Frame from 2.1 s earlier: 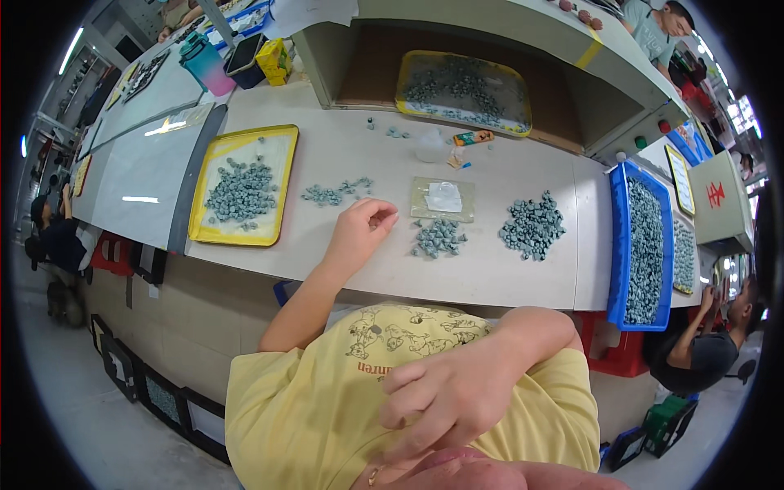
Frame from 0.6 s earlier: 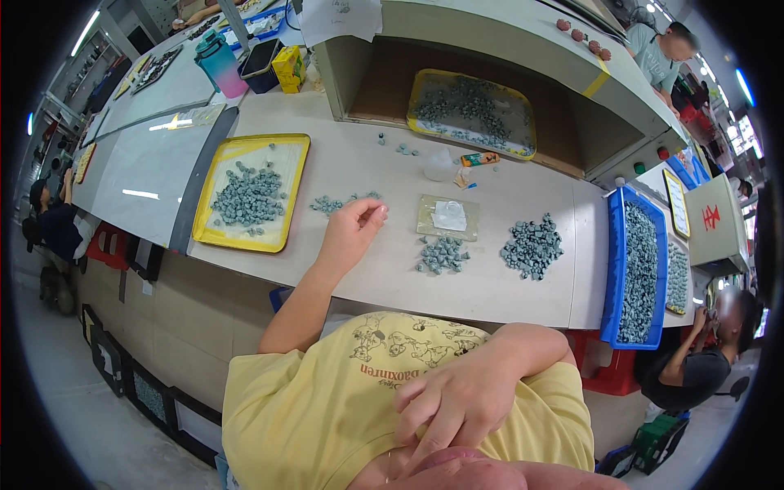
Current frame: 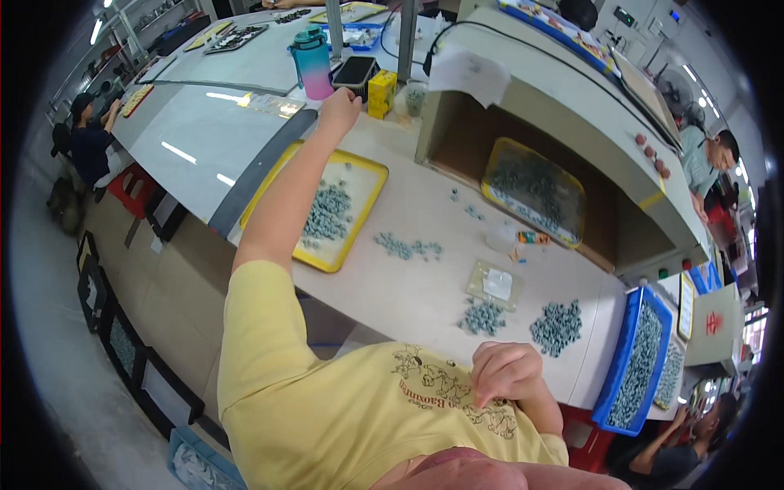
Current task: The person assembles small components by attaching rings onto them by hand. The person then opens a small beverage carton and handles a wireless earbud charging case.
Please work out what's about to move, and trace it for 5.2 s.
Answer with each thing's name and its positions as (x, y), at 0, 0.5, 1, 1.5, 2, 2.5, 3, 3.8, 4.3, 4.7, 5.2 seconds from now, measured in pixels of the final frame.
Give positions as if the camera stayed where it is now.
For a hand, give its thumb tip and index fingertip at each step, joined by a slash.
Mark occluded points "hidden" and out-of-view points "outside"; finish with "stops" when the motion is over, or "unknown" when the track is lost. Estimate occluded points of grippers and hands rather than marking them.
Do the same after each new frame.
black smartphone: (354, 71) (359, 67) (350, 72) (343, 127) (357, 133) (346, 127) stops
yellow drink carton: (382, 93) (382, 93) (382, 93) (382, 93) (382, 93) (382, 93) (377, 92) (368, 222) (364, 257) (353, 262) (346, 252)
left hand: (361, 99)/(352, 100) (365, 76)/(340, 71) (346, 66)/(331, 66) (339, 117)/(334, 117) (353, 135)/(350, 128) (361, 73)/(361, 73) (373, 92)/(378, 60) (327, 213)/(363, 111) (319, 209)/(347, 121) (317, 177)/(335, 128) (317, 173)/(328, 129)
right hand: (492, 396)/(483, 393) (480, 328)/(475, 332) (469, 324)/(465, 327) (469, 327)/(464, 331) (463, 324)/(458, 326) (461, 307)/(456, 311) (442, 285)/(439, 285) (384, 179)/(354, 141) (353, 199)/(344, 168) (355, 201)/(354, 193) (332, 168)/(340, 171)

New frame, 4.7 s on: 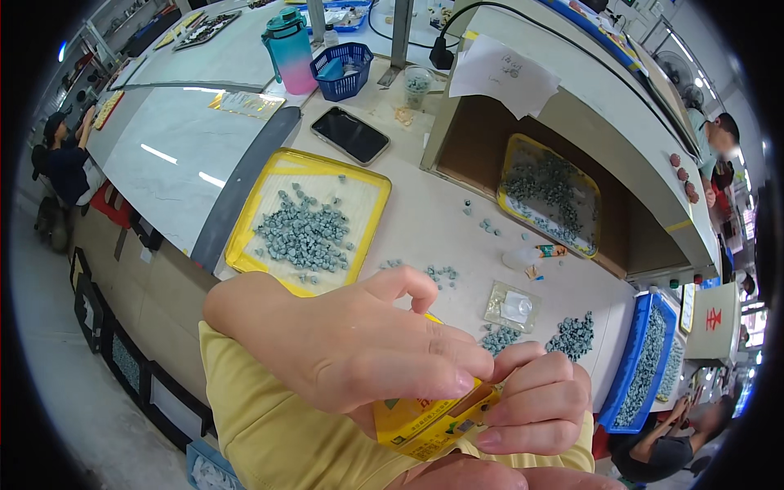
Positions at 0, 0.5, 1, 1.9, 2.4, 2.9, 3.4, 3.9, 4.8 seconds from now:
yellow drink carton: (429, 410) (424, 408) (418, 407) (411, 408) (422, 405) (414, 376) (384, 105) (384, 88) (382, 88)
left hand: (421, 421)/(463, 387) (419, 415)/(448, 387) (403, 433)/(456, 388) (395, 435)/(406, 420) (410, 433)/(430, 416) (392, 417)/(444, 350) (411, 116)/(419, 49) (392, 90)/(403, 46) (351, 69)/(344, 68)
right hand: (479, 446)/(478, 439) (471, 459)/(470, 439) (454, 453)/(476, 441) (433, 473)/(453, 454) (452, 461)/(474, 448) (474, 385)/(464, 365) (392, 434)/(364, 419) (501, 420)/(477, 410) (513, 402)/(496, 389)

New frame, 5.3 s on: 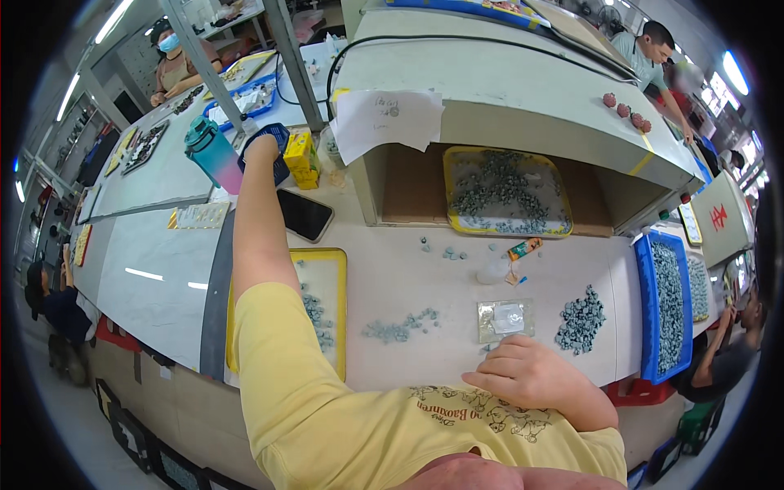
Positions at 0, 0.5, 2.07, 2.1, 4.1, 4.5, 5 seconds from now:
white earbud charging case: hidden hidden (509, 406) (506, 403) (543, 416) (529, 416) (518, 408)
left hand: (272, 150)/(269, 149) (286, 148)/(283, 141) (505, 423)/(507, 404) (503, 420)/(505, 402) unknown
right hand: (495, 386)/(474, 376) (507, 380)/(486, 368) (539, 388)/(523, 379) (534, 391)/(519, 378) (549, 430)/(551, 410) (534, 433)/(536, 413) (521, 421)/(528, 393)

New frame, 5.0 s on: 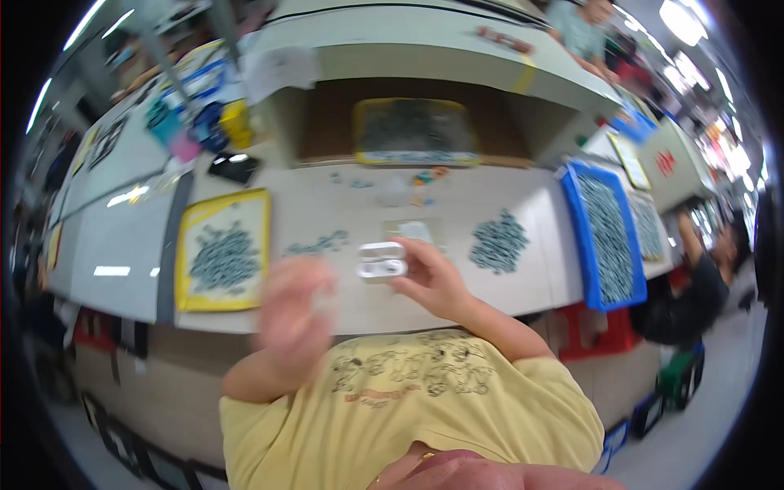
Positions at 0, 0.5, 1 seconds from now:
white earbud charging case: (382, 262) (319, 275) (185, 126)
left hand: (326, 327)/(316, 296) (314, 286)/(311, 266) (187, 131)/(179, 126)
right hand: (393, 281)/(388, 245) (347, 289)/(334, 248) (358, 266)/(344, 251)

